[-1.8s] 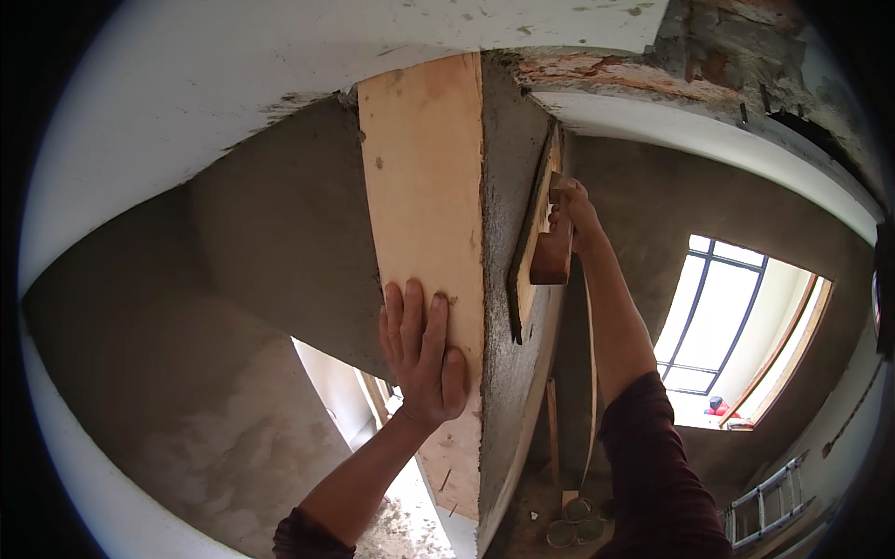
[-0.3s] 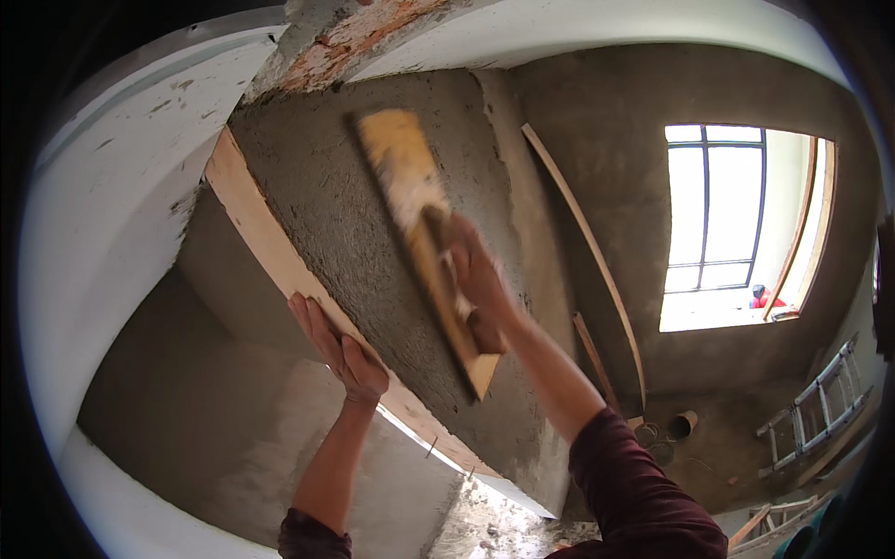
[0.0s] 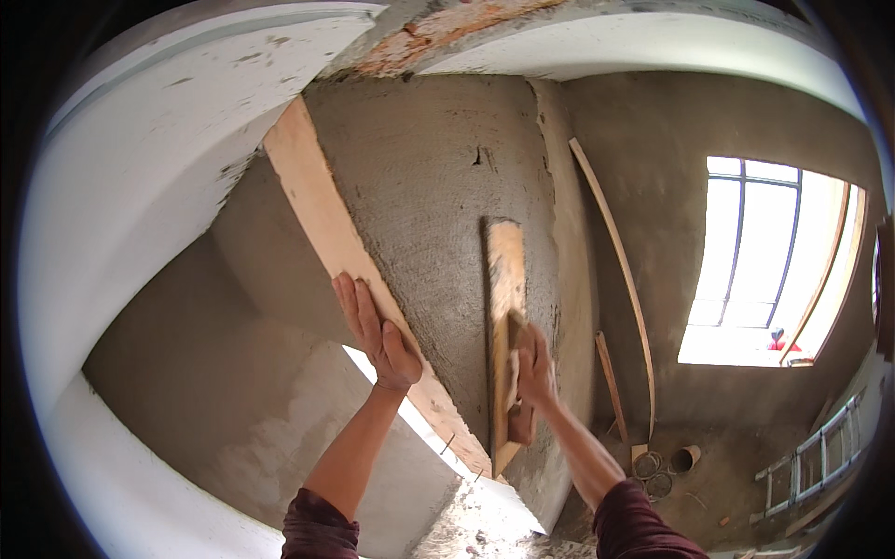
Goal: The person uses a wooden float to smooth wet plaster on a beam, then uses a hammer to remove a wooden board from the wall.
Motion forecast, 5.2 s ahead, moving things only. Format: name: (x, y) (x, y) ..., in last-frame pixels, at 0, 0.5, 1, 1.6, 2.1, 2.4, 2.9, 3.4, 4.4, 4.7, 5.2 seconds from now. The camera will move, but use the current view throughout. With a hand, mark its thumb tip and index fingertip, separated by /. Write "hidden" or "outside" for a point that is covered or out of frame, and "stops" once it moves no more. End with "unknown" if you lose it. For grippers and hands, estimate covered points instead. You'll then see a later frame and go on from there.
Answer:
wooden plastering float: (506, 342) (474, 214) (588, 412) (414, 474) (352, 336) (361, 279) (330, 280) (307, 285) (305, 292) (365, 308) (329, 322)
left hand: (388, 322)/(360, 277) (395, 320)/(370, 276) (405, 380)/(390, 344) (485, 551)/(434, 531) (359, 391)/(344, 368) (364, 335)/(353, 311) (320, 316)/(321, 304) (301, 308)/(302, 297) (299, 304)/(300, 297) (368, 334)/(357, 321) (327, 335)/(326, 327)
right hand: (526, 337)/(535, 310) (506, 228)/(510, 197) (591, 441)/(602, 414) outside/(426, 522) (371, 257)/(341, 225) (375, 257)/(345, 225) (369, 255)/(351, 220) (362, 259)/(350, 217) (368, 261)/(349, 222) (374, 255)/(358, 215) (374, 250)/(348, 216)

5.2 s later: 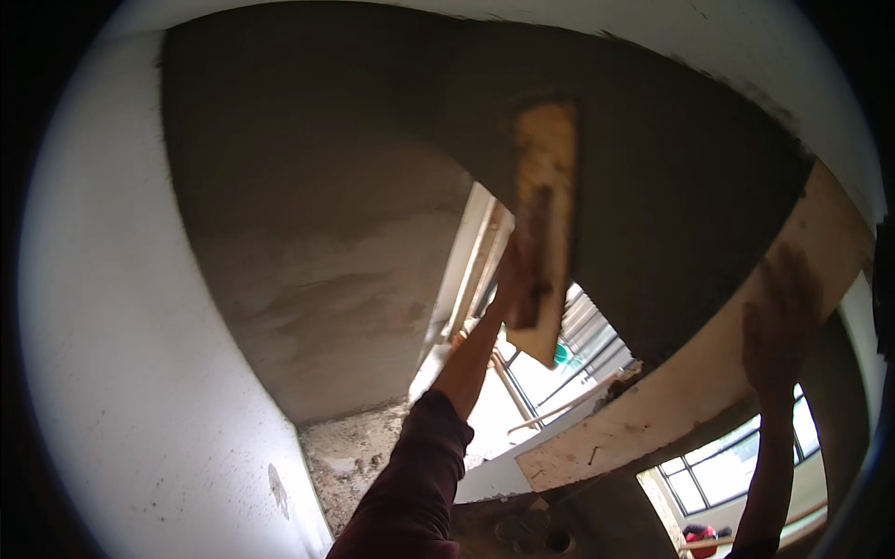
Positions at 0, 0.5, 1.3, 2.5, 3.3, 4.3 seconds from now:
wooden plastering float: (543, 231) (559, 197) (537, 195) (464, 427) (415, 518) outside
left hand: (536, 243)/(526, 228) (533, 206)/(532, 195) (516, 187)/(505, 181) (447, 460)/(433, 440) (402, 518)/(403, 519) (290, 542)/(307, 534)
right hand: (763, 303)/(775, 259) (770, 305)/(782, 260) (771, 315)/(785, 278) (769, 302)/(779, 262) (710, 405)/(719, 373) outside

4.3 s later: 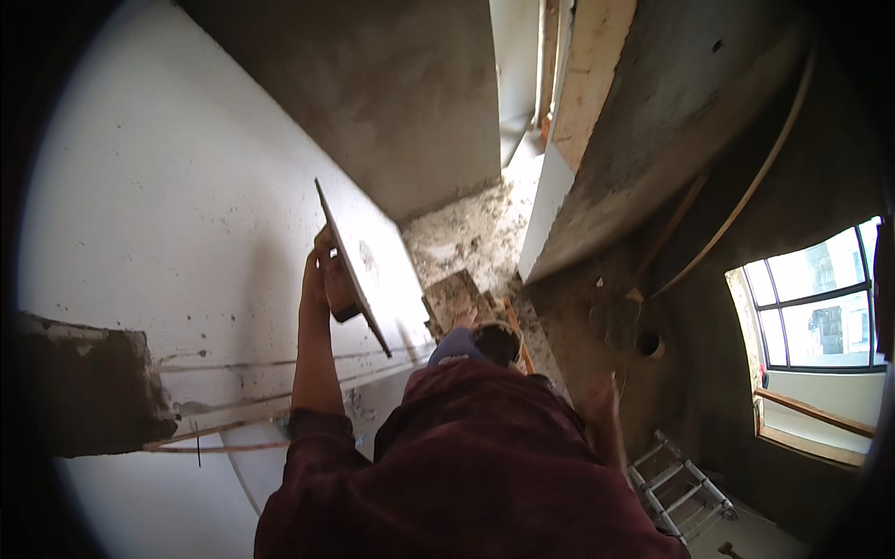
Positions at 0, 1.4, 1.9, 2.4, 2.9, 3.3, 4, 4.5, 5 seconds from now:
wooden plastering float: (350, 273) outside outside (495, 0) (415, 205) (417, 248) (413, 283) (440, 298) (445, 308)
left hand: (338, 241)/(356, 235) outside outside (480, 17)/(466, 3) (400, 177)/(395, 171) (404, 222)/(414, 222) (423, 273)/(418, 259) (432, 305)/(429, 288) (443, 310)/(433, 297)

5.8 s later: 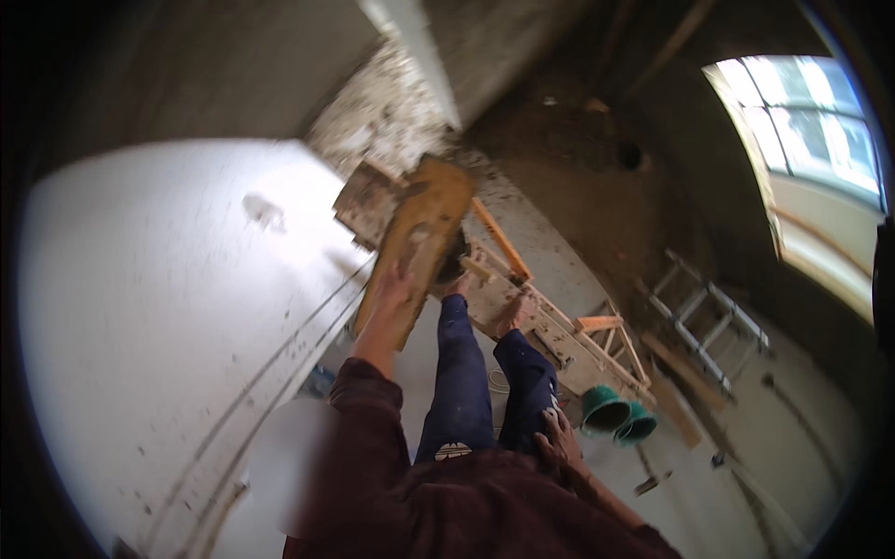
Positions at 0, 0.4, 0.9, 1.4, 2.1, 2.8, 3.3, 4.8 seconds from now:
wooden plastering float: (415, 252) (410, 271) (216, 409) outside hidden hidden hidden (225, 434)
left hand: (412, 274)/(393, 259) (435, 308)/(407, 289) (351, 451)/(293, 444) unknown
right hand: (535, 438)/(544, 413) (506, 346)/(500, 320) (307, 371)/(307, 308) outside/(149, 542) unknown

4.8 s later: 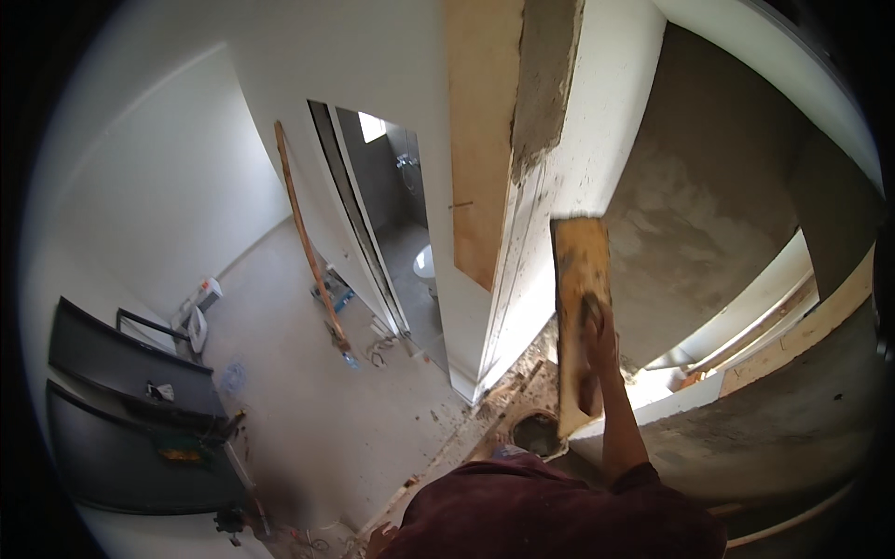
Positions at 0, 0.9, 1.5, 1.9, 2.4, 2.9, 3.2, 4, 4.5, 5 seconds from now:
wooden plastering float: (582, 321) (592, 456) (548, 435) (537, 431) stops
left hand: (397, 528)/(392, 522) (397, 549)/(392, 545) (429, 543)/(416, 529) (436, 541)/(420, 534) (426, 188)/(425, 196) outside (435, 198)/(427, 206) (469, 198)/(466, 219) (467, 199)/(461, 218) outside
right hand: (591, 323)/(600, 303) (596, 443)/(604, 432) (549, 444)/(548, 431) (541, 442)/(539, 433) (534, 271)/(530, 252) (452, 41)/(444, 20) (453, 42)/(443, 11) (453, 50)/(446, 12) (453, 51)/(447, 14) (455, 56)/(451, 20)

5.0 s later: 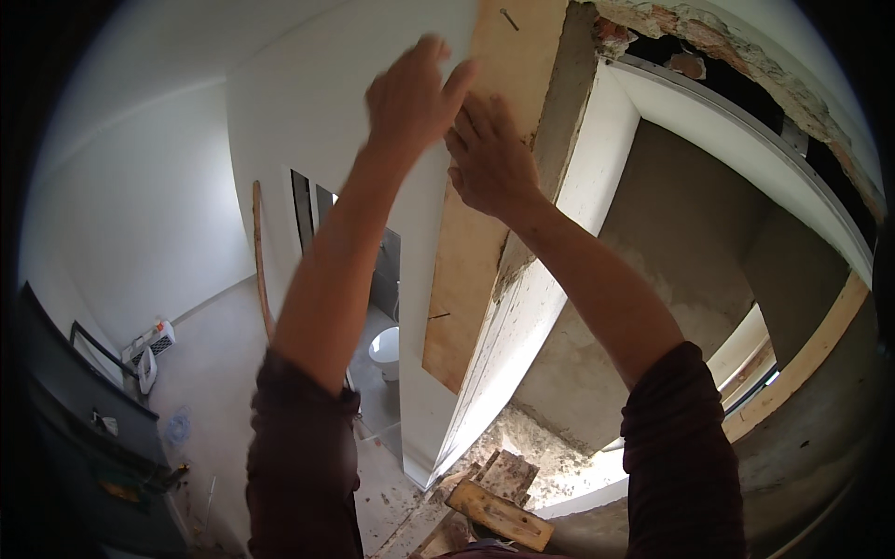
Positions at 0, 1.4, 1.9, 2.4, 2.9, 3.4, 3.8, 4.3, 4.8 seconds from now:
left hand: (483, 81)/(450, 82) outside unknown
right hand: (460, 169)/(461, 129) (464, 154)/(462, 128) (467, 173)/(461, 133) (484, 524)/(482, 513) (480, 503)/(474, 504) (507, 520)/(505, 520) (487, 530)/(492, 526) (455, 540)/(474, 530) (452, 554)/(464, 544)

